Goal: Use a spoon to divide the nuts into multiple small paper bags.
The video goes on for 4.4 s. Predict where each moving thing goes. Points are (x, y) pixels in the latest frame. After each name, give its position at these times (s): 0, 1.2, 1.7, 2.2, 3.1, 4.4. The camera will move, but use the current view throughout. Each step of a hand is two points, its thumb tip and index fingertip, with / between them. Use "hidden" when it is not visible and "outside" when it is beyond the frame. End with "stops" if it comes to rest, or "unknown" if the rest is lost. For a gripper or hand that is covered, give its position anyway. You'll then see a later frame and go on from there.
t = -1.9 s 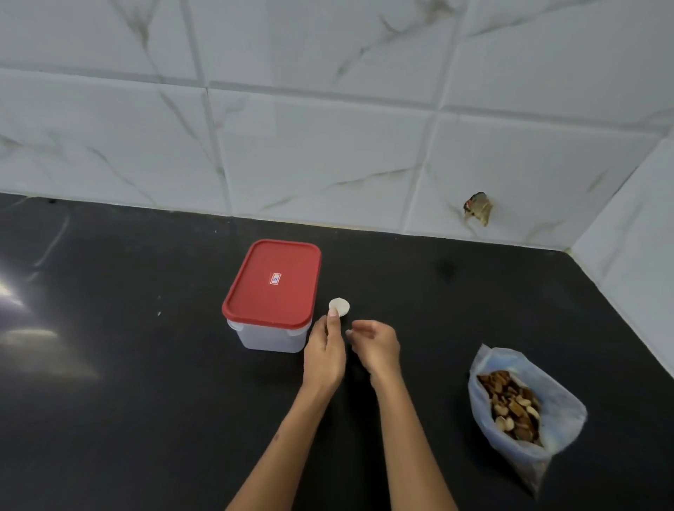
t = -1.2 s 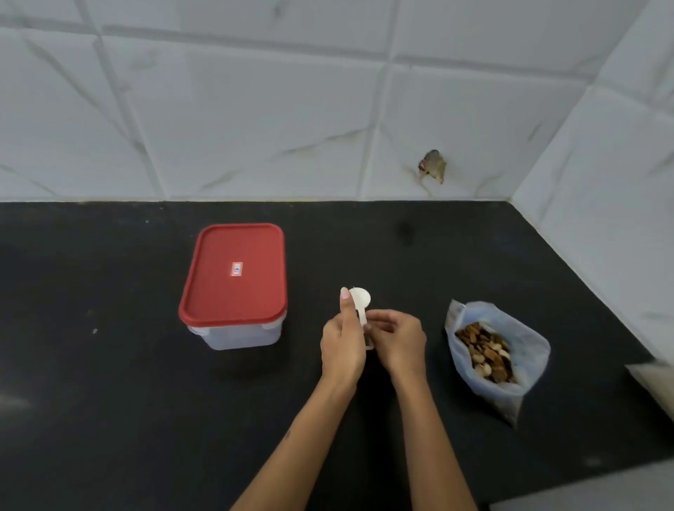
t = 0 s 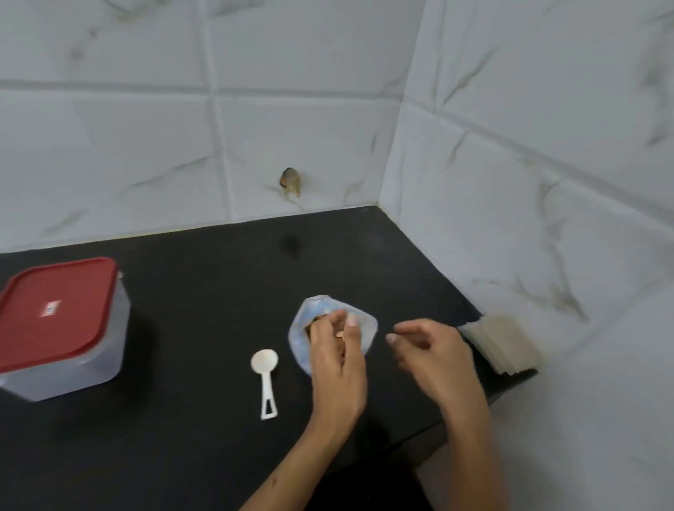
white plastic measuring spoon: (266, 379) (266, 379) (266, 379) (266, 379) (266, 379) (354, 329)
small translucent pouch: hidden (520, 326) (345, 282) (167, 326) (229, 327) (279, 335)
left hand: (352, 312)/(355, 315) (488, 305)/(491, 302) (355, 267)/(327, 251) (208, 327)/(168, 287) (248, 336)/(231, 295) (300, 340)/(281, 315)
right hand: (385, 337)/(388, 330) (553, 337)/(551, 339) (367, 297)/(355, 292) (229, 302)/(227, 305) (215, 334)/(209, 309) (356, 325)/(358, 304)

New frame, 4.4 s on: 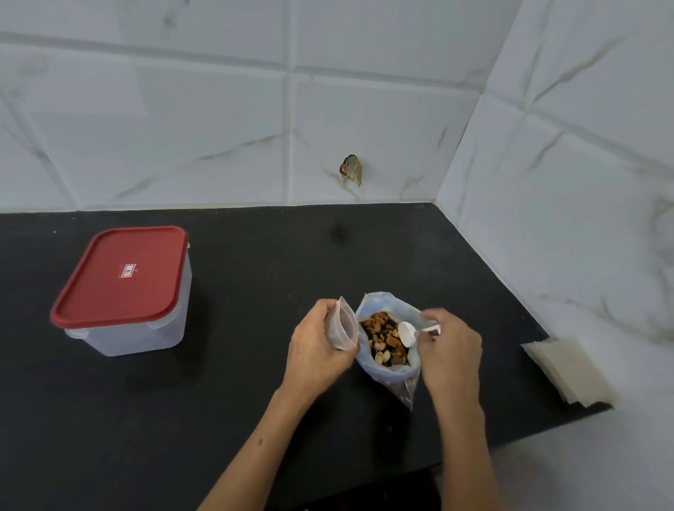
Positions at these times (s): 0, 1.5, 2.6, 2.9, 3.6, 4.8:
white plastic measuring spoon: (417, 333) (414, 322) (403, 323) (408, 327) (427, 293) (419, 317)
small translucent pouch: (342, 329) (347, 334) (349, 337) (351, 332) (387, 314) (348, 304)
left hand: (363, 336)/(346, 309) (369, 334)/(356, 320) (376, 338)/(363, 324) (379, 335)/(363, 322) (399, 314)/(385, 297) (371, 310)/(354, 296)
right hand: (422, 330)/(424, 307) (416, 317)/(414, 315) (409, 322)/(411, 321) (420, 329)/(420, 327) (447, 291)/(451, 283) (429, 312)/(436, 304)

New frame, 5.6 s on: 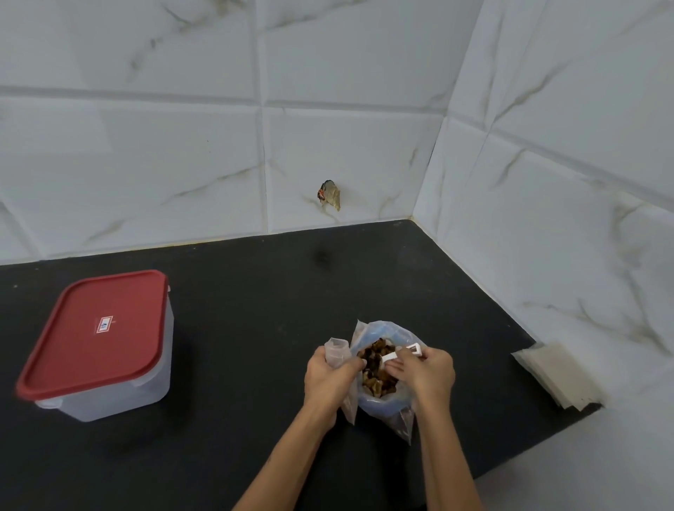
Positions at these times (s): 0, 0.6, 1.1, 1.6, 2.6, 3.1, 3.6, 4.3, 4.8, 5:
white plastic measuring spoon: (392, 356) (406, 355) (439, 328) (411, 329) (398, 346) (388, 350) (389, 355) (410, 358) (443, 323) (434, 322)
small translucent pouch: (340, 363) (343, 362) (384, 348) (384, 341) (340, 344) (346, 353) (342, 355) (354, 343) (394, 345) (394, 341)
left hand: (368, 362)/(350, 352) (364, 361)/(348, 349) (390, 331)/(379, 332) (405, 339)/(385, 328) (361, 345)/(343, 331) (367, 356)/(359, 346) (361, 356)/(351, 344) (380, 343)/(357, 333) (394, 323)/(384, 331) (409, 339)/(391, 331)
right hand: (400, 351)/(401, 347) (419, 356)/(419, 352) (455, 329)/(456, 322) (414, 337)/(408, 325) (402, 340)/(401, 338) (394, 349)/(393, 350) (401, 357)/(402, 356) (423, 364)/(426, 363) (459, 329)/(462, 323) (450, 324)/(455, 315)

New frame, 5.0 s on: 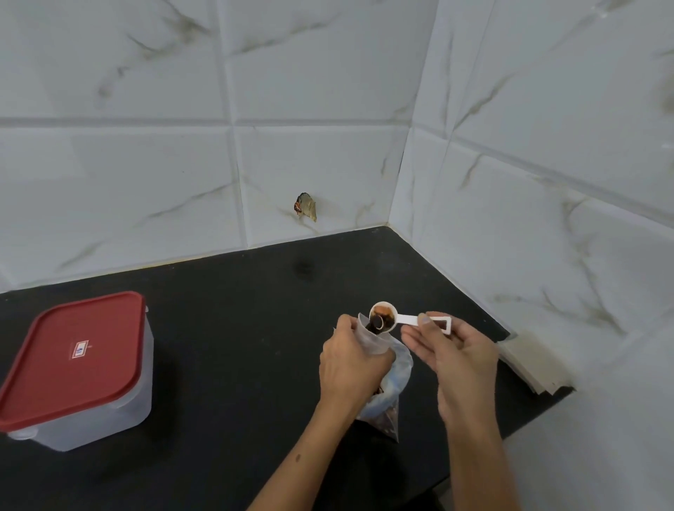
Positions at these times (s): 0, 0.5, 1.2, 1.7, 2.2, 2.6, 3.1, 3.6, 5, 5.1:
white plastic measuring spoon: (403, 319) (388, 324) (382, 365) (389, 372) stops
small translucent pouch: (371, 341) (366, 336) (331, 328) (336, 334) (340, 340) (353, 348) (354, 359) (356, 355) (348, 359) (339, 356)
left hand: (385, 339)/(367, 332) (387, 337)/(369, 325) (366, 317)/(338, 324) (312, 278)/(347, 323) (322, 314)/(329, 317) (335, 323)/(340, 323) (350, 339)/(352, 342) (345, 332)/(349, 338) (335, 332)/(338, 340) (324, 331)/(328, 338)
right hand: (420, 320)/(424, 311) (394, 328)/(391, 321) (386, 361)/(400, 356) (328, 308)/(332, 297) (358, 322)/(350, 321) (370, 331)/(366, 310) (350, 342)/(355, 346) (363, 348)/(360, 348) (369, 347)/(369, 344) (360, 344)/(359, 341)

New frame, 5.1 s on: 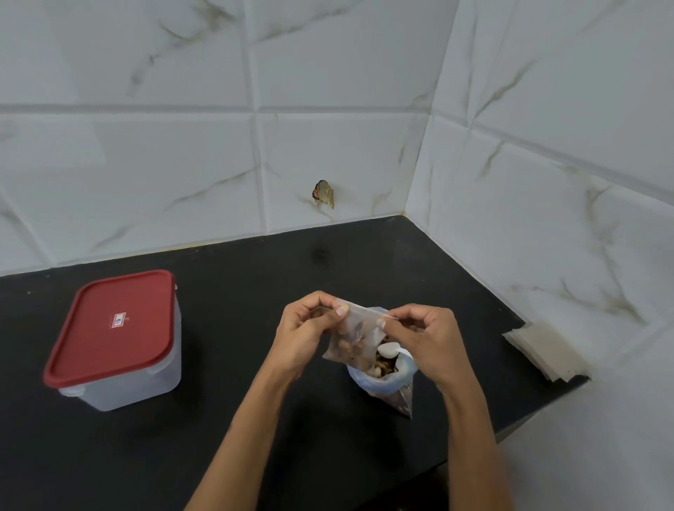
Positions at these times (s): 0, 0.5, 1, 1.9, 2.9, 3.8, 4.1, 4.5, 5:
small translucent pouch: (356, 336) (266, 325) (256, 322) stops
small translucent pouch: hidden hidden hidden hidden (563, 348) (502, 270) (367, 285) (325, 306) (343, 320)
left hand: (343, 309)/(347, 315) (238, 303)/(248, 301) (238, 319)/(232, 304) (378, 267)/(376, 260) (556, 337)/(542, 313) (535, 297)/(480, 238) (412, 288)/(377, 249) (350, 316)/(332, 274) (359, 332)/(346, 286)
right hand: (378, 322)/(378, 319) (279, 296)/(273, 297) (262, 302)/(263, 294) (425, 280)/(433, 269) (575, 357)/(561, 370) (505, 296)/(500, 291) (381, 303)/(368, 311) (332, 307)/(329, 303) (331, 322)/(327, 312)

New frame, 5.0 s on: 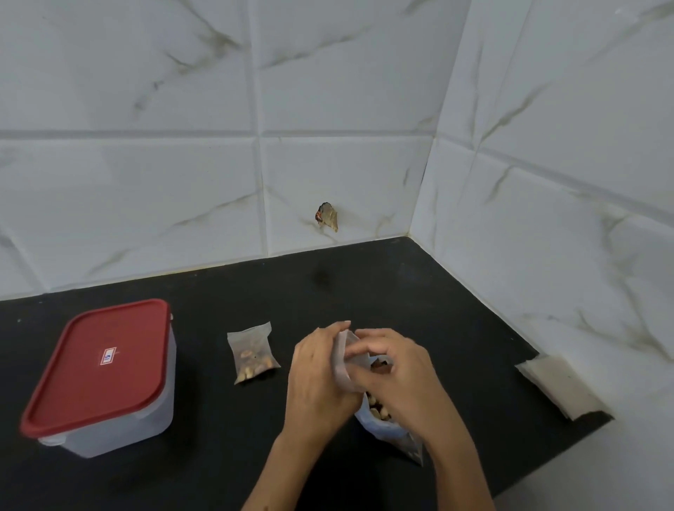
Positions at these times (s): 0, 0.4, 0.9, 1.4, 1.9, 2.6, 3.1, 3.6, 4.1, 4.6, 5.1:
white plastic measuring spoon: (409, 389) (408, 388) (388, 369) (403, 370) (392, 372) (387, 368) (397, 372) (424, 341) (415, 338) (416, 335) (426, 329)
small translucent pouch: (350, 361) (341, 371) (344, 385) (348, 394) (348, 397) (350, 395) (346, 390) (389, 362) (392, 357) (388, 351) (359, 349)
left hand: (367, 373)/(352, 322) (366, 382)/(346, 351) (374, 400)/(350, 375) (379, 395)/(363, 376) (381, 400)/(367, 380) (383, 402)/(365, 380) (375, 397)/(359, 375) (405, 366)/(390, 342) (418, 360)/(398, 337) (416, 356)/(398, 333) (387, 358)/(367, 338)
right hand: (337, 365)/(333, 355) (424, 402)/(441, 407) (387, 369)/(385, 366) (406, 356)/(402, 361) (405, 360)/(402, 362) (399, 361)/(395, 364) (415, 371)/(412, 374) (450, 328)/(446, 327) (422, 344)/(415, 330) (428, 339)/(418, 323) (453, 322)/(452, 319)

